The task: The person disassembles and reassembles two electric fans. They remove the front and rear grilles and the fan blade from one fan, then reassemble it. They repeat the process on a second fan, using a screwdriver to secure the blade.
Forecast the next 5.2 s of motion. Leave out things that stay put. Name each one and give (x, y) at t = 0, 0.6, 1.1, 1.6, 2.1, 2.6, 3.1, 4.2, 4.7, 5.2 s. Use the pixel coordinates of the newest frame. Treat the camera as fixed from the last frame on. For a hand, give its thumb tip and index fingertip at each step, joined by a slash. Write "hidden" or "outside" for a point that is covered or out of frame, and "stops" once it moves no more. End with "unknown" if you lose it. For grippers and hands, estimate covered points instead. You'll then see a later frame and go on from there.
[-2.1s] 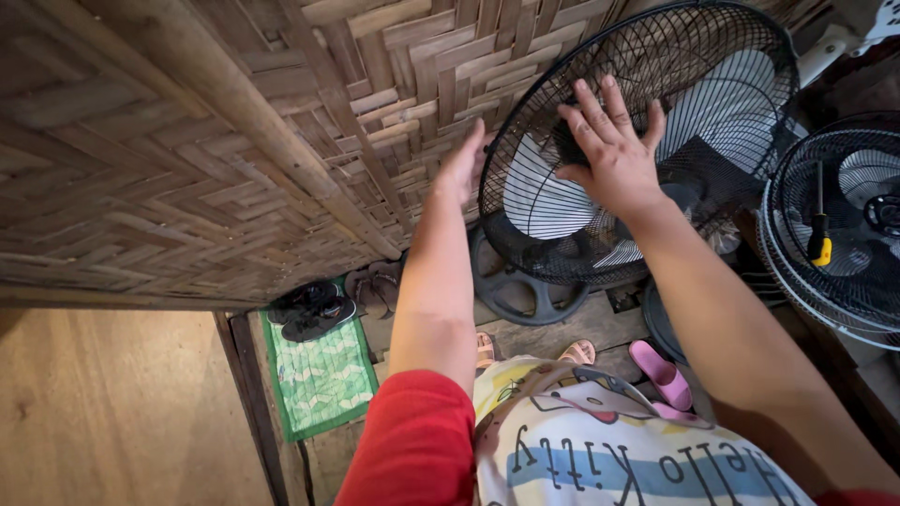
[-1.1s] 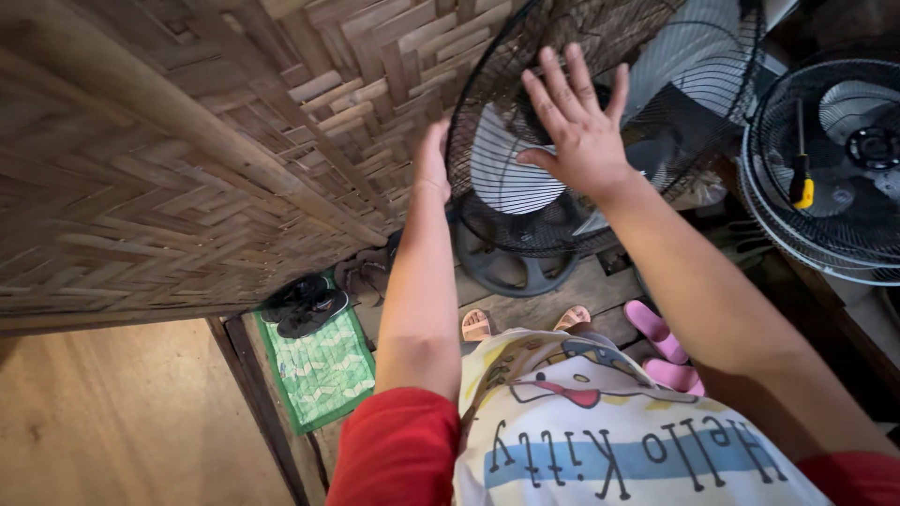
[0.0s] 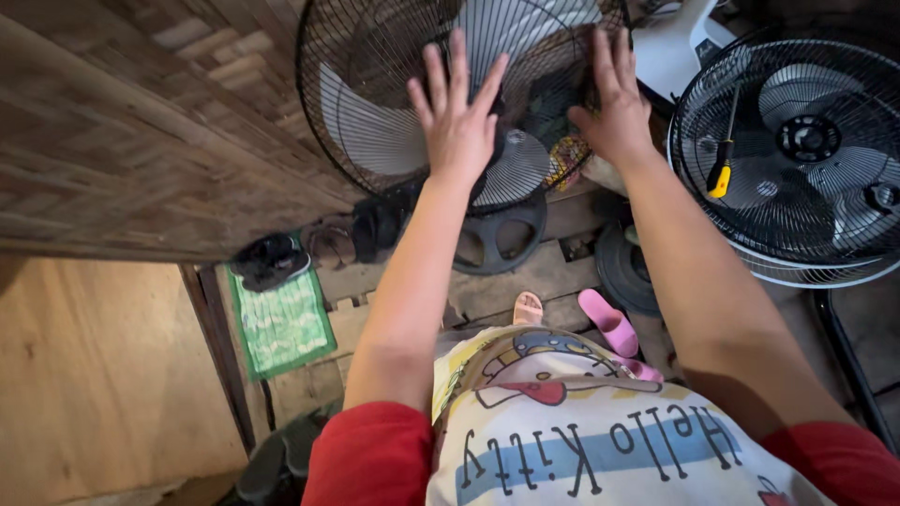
left hand: (493, 113)/(504, 54) (507, 179)/(505, 115) (546, 164)/(594, 128) (538, 161)/(584, 128) (551, 158)/(591, 122) (551, 134)/(575, 110) (349, 160)/(331, 145) (407, 198)/(405, 189) (406, 204)/(403, 192) (395, 208)/(397, 197)
right hand: (574, 117)/(602, 34) (584, 184)/(573, 185) (528, 215)/(523, 211) (520, 205)/(527, 191) (525, 205)/(538, 189) (578, 144)/(602, 115) (418, 149)/(385, 119) (425, 190)/(393, 174) (429, 188)/(393, 173) (465, 204)/(416, 174)

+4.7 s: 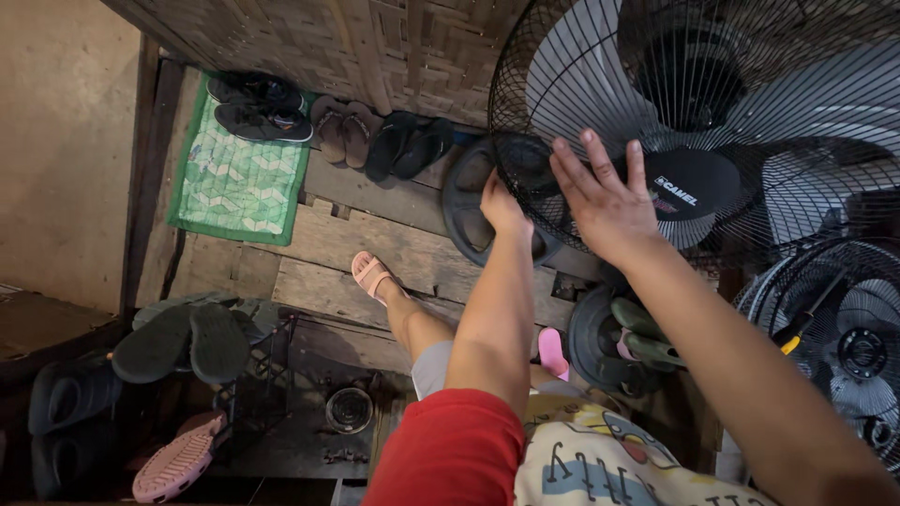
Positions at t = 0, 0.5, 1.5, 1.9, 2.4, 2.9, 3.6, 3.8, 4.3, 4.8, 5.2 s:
yellow and black screwdriver: (806, 319) (806, 319) (806, 319) (806, 319) (806, 319) (806, 319) (806, 319) (784, 309) (894, 350) outside outside
left hand: (500, 176)/(501, 160) (496, 178)/(500, 164) (707, 63)/outside (821, 173)/outside (801, 344)/(865, 354) (805, 371)/(843, 374) (767, 334)/(782, 329) (739, 336)/(746, 327) (826, 358)/(854, 358) (855, 485)/(878, 496) outside
right hand: (581, 200)/(556, 157) (585, 232)/(570, 172) (803, 155)/outside (786, 178)/outside (800, 364)/(890, 374) (815, 409)/(854, 404) (815, 374)/(841, 372) (783, 357)/(804, 351) (816, 364)/(857, 359) (817, 505)/outside outside

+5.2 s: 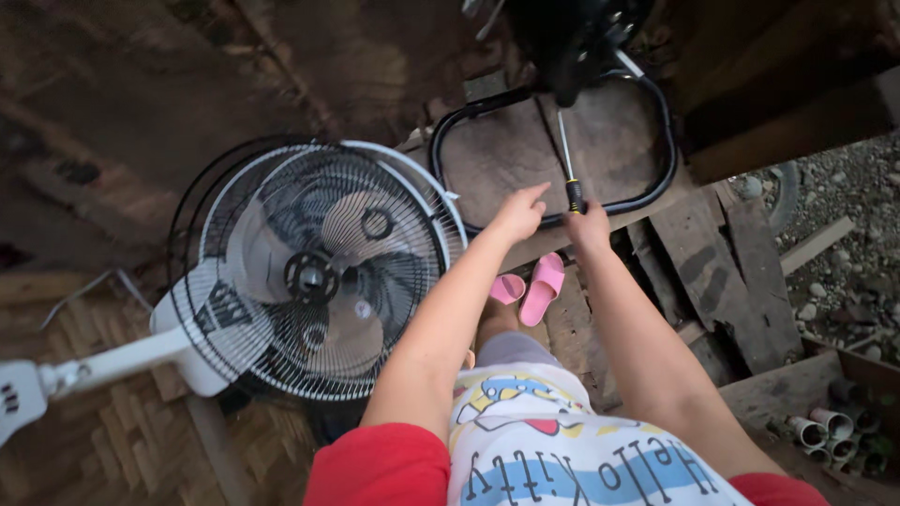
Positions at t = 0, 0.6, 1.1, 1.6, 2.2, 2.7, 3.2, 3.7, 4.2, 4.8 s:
yellow and black screwdriver: (571, 180) (619, 152) stops
black rear fan grille: (309, 275) (309, 275) (309, 275) (309, 275) (318, 267) (324, 266) (309, 287) (388, 257) (459, 241) (600, 137)
left hand: (542, 205)/(547, 184) (540, 177)/(544, 154) (357, 222)/(354, 213) (337, 294)/(326, 287) (296, 358)/(270, 380) (280, 367)/(282, 379) (258, 389)/(281, 380) (291, 339)/(313, 326) (305, 296)/(324, 282) (412, 210)/(422, 209)
right hand: (566, 217)/(577, 207) (568, 176)/(586, 141) (388, 218)/(363, 201) (386, 232)/(360, 206) (375, 191)/(370, 180) (395, 219)/(377, 197) (433, 237)/(415, 217) (559, 200)/(571, 175) (638, 145)/(654, 135) (689, 134)/(748, 89)

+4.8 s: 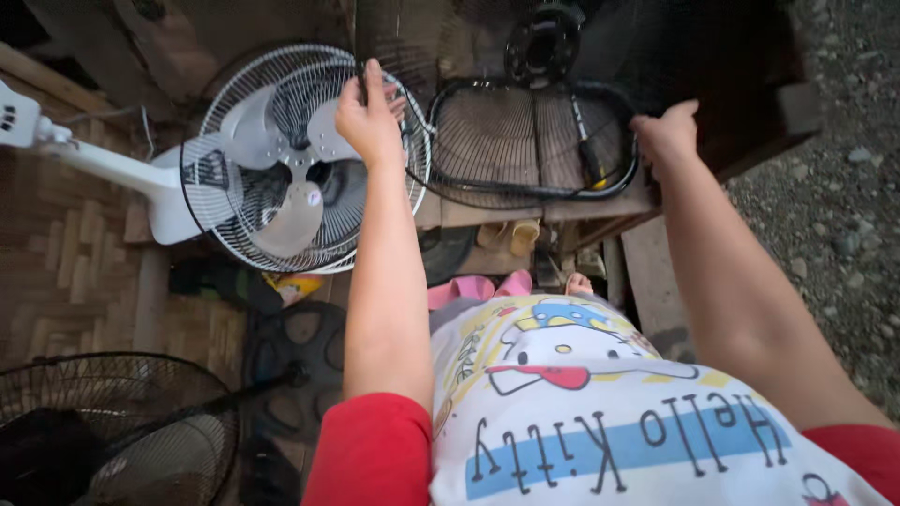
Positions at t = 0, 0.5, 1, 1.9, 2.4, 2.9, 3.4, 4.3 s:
black rear fan grille: (539, 63) (571, 60) (597, 39) (599, 38) (594, 36) (597, 19) (584, 25) outside
left hand: (369, 61)/(382, 79) (414, 20)/(413, 40) outside (562, 10)/outside (530, 59)/(552, 20) (526, 52)/(555, 14) outside outside
right hand: (635, 125)/(695, 105) (582, 81)/(592, 56) (570, 53)/(564, 49) (585, 32)/(578, 41) (581, 55)/(577, 51) (579, 39)/(572, 33) (573, 36)/(562, 31) (586, 28)/outside

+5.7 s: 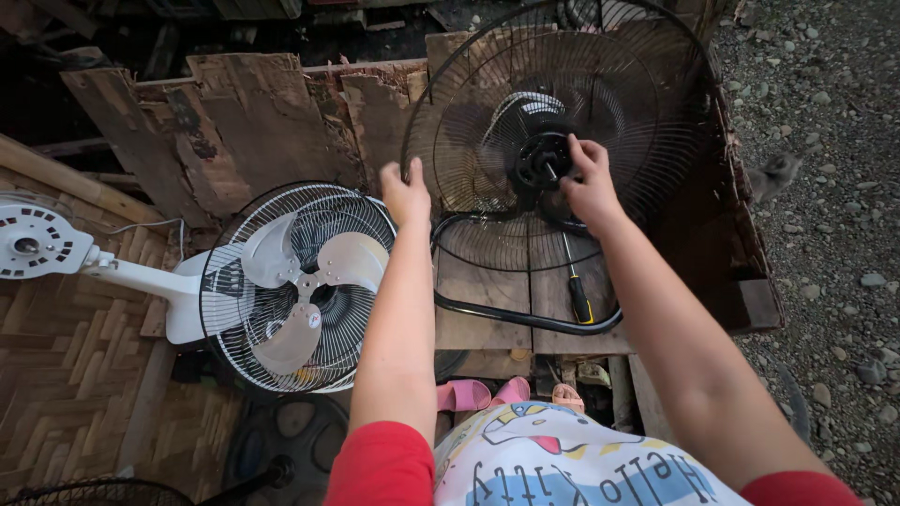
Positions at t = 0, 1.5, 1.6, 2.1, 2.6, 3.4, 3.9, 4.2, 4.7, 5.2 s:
black plastic lock ring: hidden (567, 180) (566, 179) (544, 157) (547, 156) (551, 158) (549, 152) stops
left hand: (415, 160)/(395, 163) (536, 187)/(539, 131) (537, 186)/(539, 133) (529, 186)/(543, 132) (530, 184)/(543, 131) (516, 168)/(543, 130) (523, 173)/(545, 132) (514, 171)/(544, 131) (529, 180)/(542, 128) (530, 182)/(543, 129)
right hand: (564, 183)/(567, 135) (539, 187)/(576, 166) (538, 184)/(570, 162) (545, 176)/(559, 132) (538, 179)/(553, 137) (534, 167)/(566, 144) (546, 170)/(547, 142) (546, 148)/(569, 161) (535, 171)/(562, 149) (538, 166)/(570, 144)

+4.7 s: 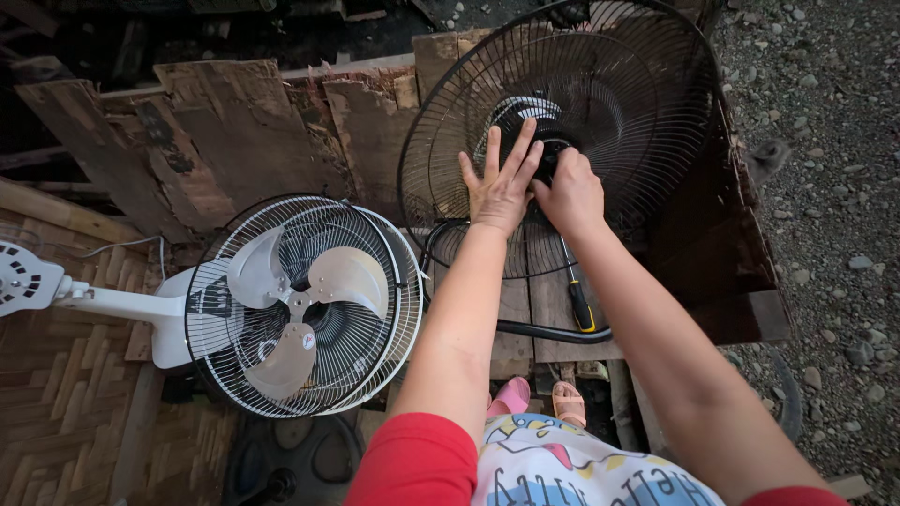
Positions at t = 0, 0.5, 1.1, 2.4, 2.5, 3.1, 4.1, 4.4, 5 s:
left hand: (528, 192)/(541, 139) (529, 195)/(542, 141) (528, 198)/(541, 142) (523, 193)/(541, 142) (525, 195)/(541, 142) (524, 196)/(542, 141) (528, 194)/(542, 139) (529, 195)/(541, 139) (519, 176)/(520, 125)
right hand: (534, 183)/(562, 160) (538, 179)/(570, 155) (565, 162)/(564, 173) (535, 159)/(570, 171) (541, 160)/(577, 168) (539, 167)/(578, 165) (539, 178)/(554, 161) (567, 173)/(567, 175) (536, 166)/(571, 167)

